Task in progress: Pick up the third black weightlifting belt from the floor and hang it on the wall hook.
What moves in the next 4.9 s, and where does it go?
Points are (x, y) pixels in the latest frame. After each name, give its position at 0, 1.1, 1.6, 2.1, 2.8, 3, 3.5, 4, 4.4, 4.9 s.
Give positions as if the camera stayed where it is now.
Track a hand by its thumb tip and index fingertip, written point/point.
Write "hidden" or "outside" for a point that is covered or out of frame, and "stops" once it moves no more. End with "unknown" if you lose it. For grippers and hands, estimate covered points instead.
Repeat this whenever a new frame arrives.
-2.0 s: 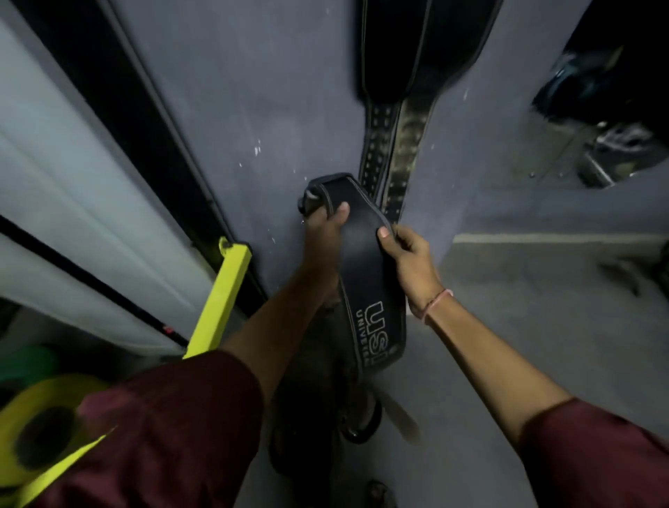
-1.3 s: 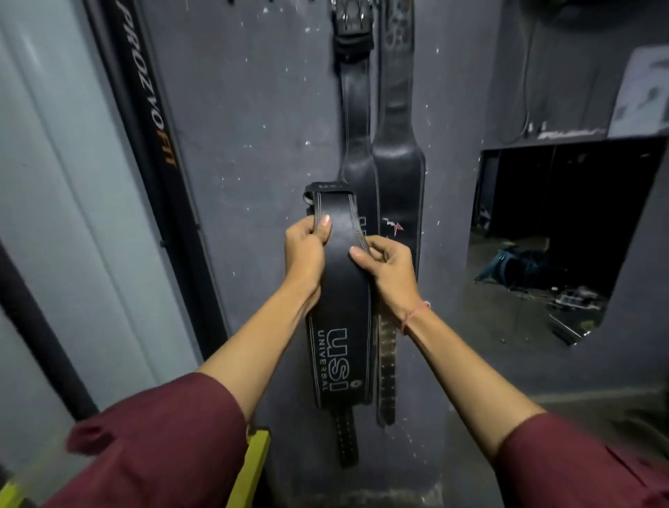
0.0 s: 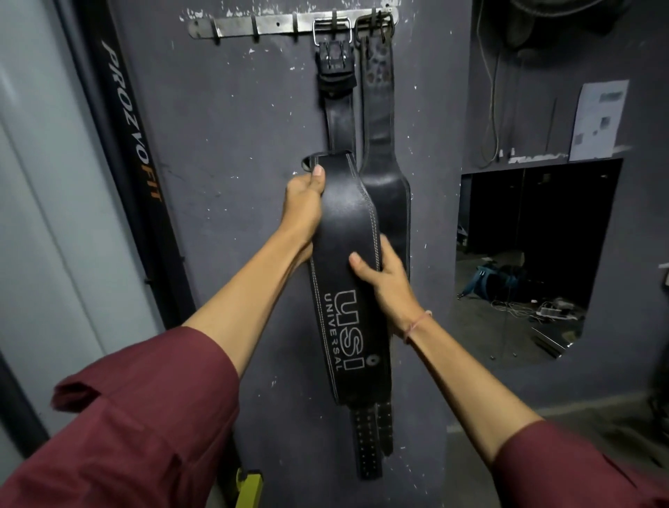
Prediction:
black leather USI weightlifting belt: (349, 283) (366, 291) (366, 340) (373, 369) (360, 377) (355, 394) (351, 383) (369, 383) (385, 392) (385, 400)
left hand: (326, 162)/(330, 180) (346, 317)/(346, 320) (314, 209)/(341, 223) (318, 183)/(345, 200) (328, 210)/(349, 214) (337, 217)/(355, 231) (328, 217)/(342, 241) (346, 185)/(356, 196) (371, 296)/(369, 288) (335, 183)/(364, 203)
right hand: (349, 259)/(353, 236) (370, 224)/(376, 215) (365, 282)/(365, 270) (362, 277)/(368, 259) (368, 204)/(361, 215) (361, 180)/(352, 199) (358, 241)/(353, 252) (368, 201)/(367, 212) (380, 193)/(386, 205) (370, 244)/(369, 254)

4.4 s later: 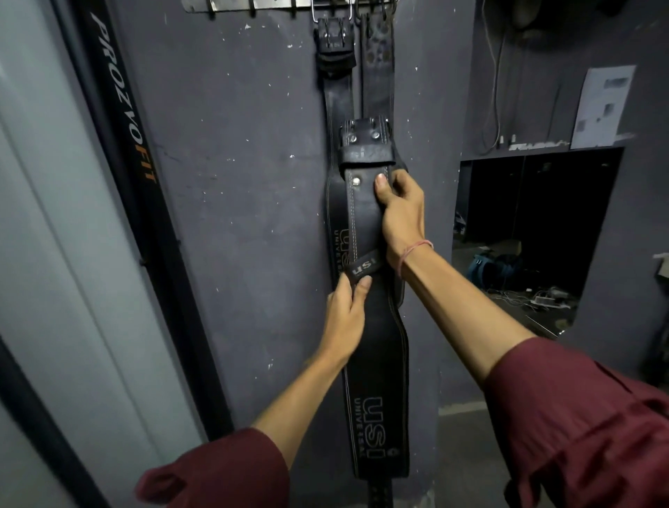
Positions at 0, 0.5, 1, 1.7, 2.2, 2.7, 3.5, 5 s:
black leather USI weightlifting belt: (376, 372) (375, 383) (363, 392) (328, 407) (317, 402) (333, 333) (300, 221) (320, 235)
left hand: (365, 279)/(364, 272) (330, 164)/(359, 186) (324, 160)/(338, 177) (284, 195)/(280, 188) (263, 191)/(274, 196) (290, 160)/(300, 179) outside/(289, 21) (289, 222)/(297, 222)
right hand: (375, 175)/(381, 187) (365, 227)/(364, 237) (373, 177)/(343, 187) (318, 180)/(322, 182) (301, 180)/(293, 192) (328, 146)/(317, 163) outside/(312, 11) (316, 228)/(323, 215)

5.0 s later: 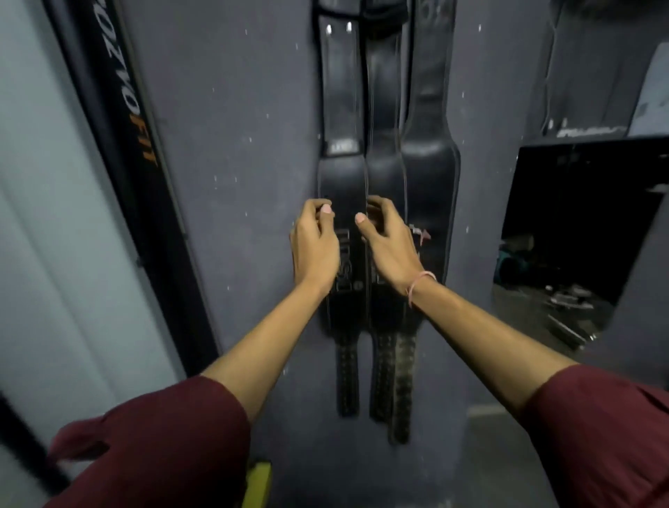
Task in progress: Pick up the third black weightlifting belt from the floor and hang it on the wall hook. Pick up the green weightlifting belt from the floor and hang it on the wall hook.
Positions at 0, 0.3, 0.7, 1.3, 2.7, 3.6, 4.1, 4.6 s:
olive green weightlifting belt: hidden outside outside outside outside (448, 500) (449, 479) (425, 440)
left hand: (324, 207)/(333, 206) (348, 373)/(354, 375) outside outside outside (370, 348)/(381, 324) (441, 305)/(410, 259) (365, 213)/(368, 251)
right hand: (359, 215)/(366, 198) (365, 384)/(363, 374) outside outside outside (450, 318)/(441, 324) (463, 262)/(441, 270) (424, 248)/(406, 261)

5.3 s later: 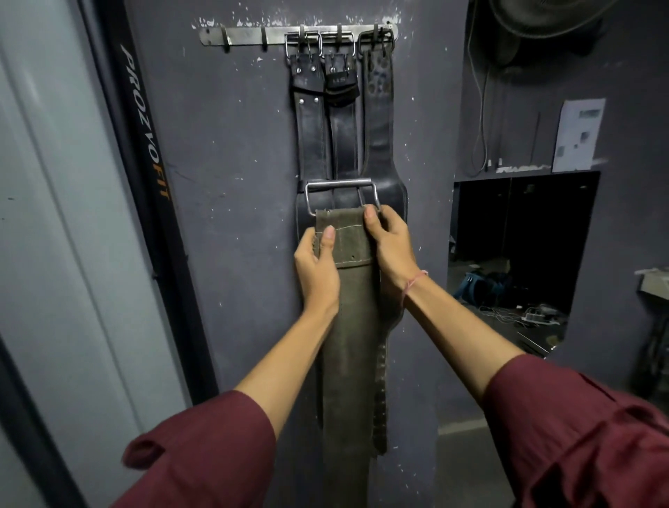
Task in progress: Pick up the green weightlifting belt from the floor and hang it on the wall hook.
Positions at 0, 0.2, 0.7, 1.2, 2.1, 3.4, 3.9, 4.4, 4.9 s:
olive green weightlifting belt: (348, 361) (339, 352) (333, 338) (346, 325) (352, 322) (356, 366) (352, 351) (320, 343) (298, 325)
left hand: (328, 227)/(333, 241) (321, 199)/(325, 216) (295, 175)/(298, 200) (312, 167)/(319, 186) (344, 248)/(347, 262) (337, 237)/(334, 233) (301, 219)/(319, 233) (301, 208)/(306, 219) (269, 208)/(281, 197)
right hand: (363, 209)/(357, 223) (354, 247)/(345, 246) (339, 262)/(329, 259) (350, 241)/(344, 235) (364, 184)/(359, 180) (352, 229)/(341, 235) (351, 238)/(347, 237) (342, 201)/(332, 221) (325, 200)/(312, 194)

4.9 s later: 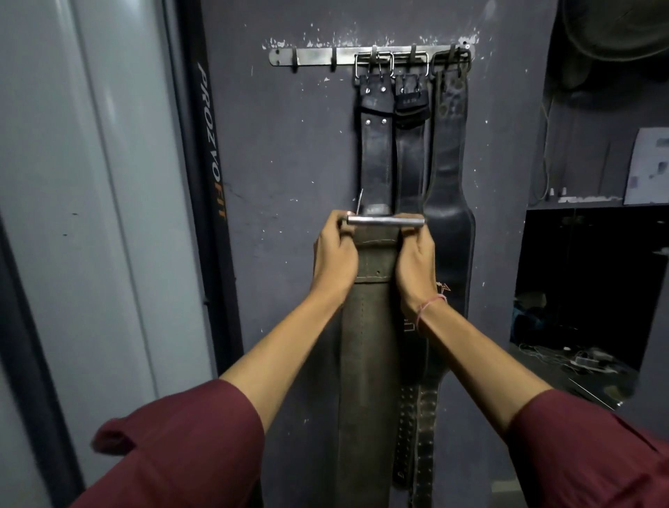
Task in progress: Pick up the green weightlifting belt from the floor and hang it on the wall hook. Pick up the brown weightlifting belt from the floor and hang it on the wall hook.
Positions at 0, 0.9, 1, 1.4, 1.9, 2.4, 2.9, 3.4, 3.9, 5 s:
olive green weightlifting belt: (369, 377) (367, 271) (370, 271) (356, 269) (337, 242) (334, 195) (332, 205) (341, 228) (342, 242) (342, 242)
left hand: (341, 236)/(355, 224) (325, 161)/(333, 171) (330, 158)/(330, 166) (355, 162)/(323, 153) (293, 131)/(296, 146) (313, 56)/(317, 77) (308, 71)/(314, 92) (313, 115)/(311, 117) (324, 268)/(328, 268) outside
right hand: (405, 231)/(391, 222) (374, 161)/(374, 173) (361, 147)/(350, 176) (351, 156)/(337, 171) (356, 108)/(347, 126) (367, 40)/(357, 62) (358, 50)/(366, 58) (355, 103)/(357, 92) (345, 266)/(347, 262) outside

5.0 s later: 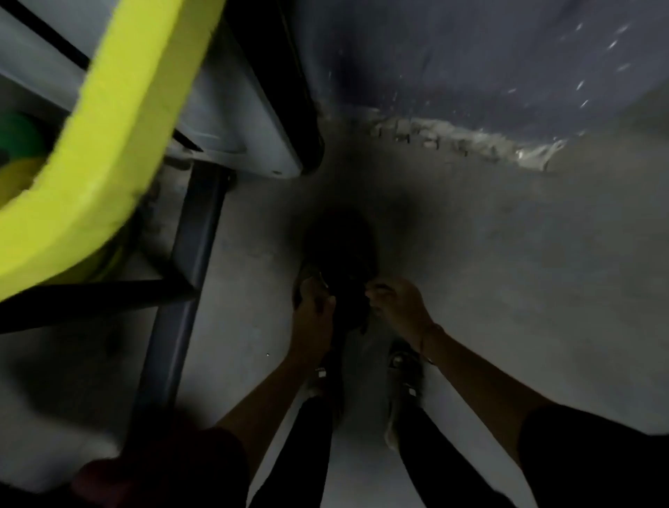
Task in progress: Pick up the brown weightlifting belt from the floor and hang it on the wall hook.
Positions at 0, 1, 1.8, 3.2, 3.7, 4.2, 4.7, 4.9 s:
brown suede weightlifting belt: (338, 262) (350, 283) hidden hidden hidden hidden hidden hidden
left hand: (330, 297)/(323, 291) (367, 292)/(367, 290) unknown
right hand: (374, 296)/(369, 290) (368, 313)/(371, 311) unknown

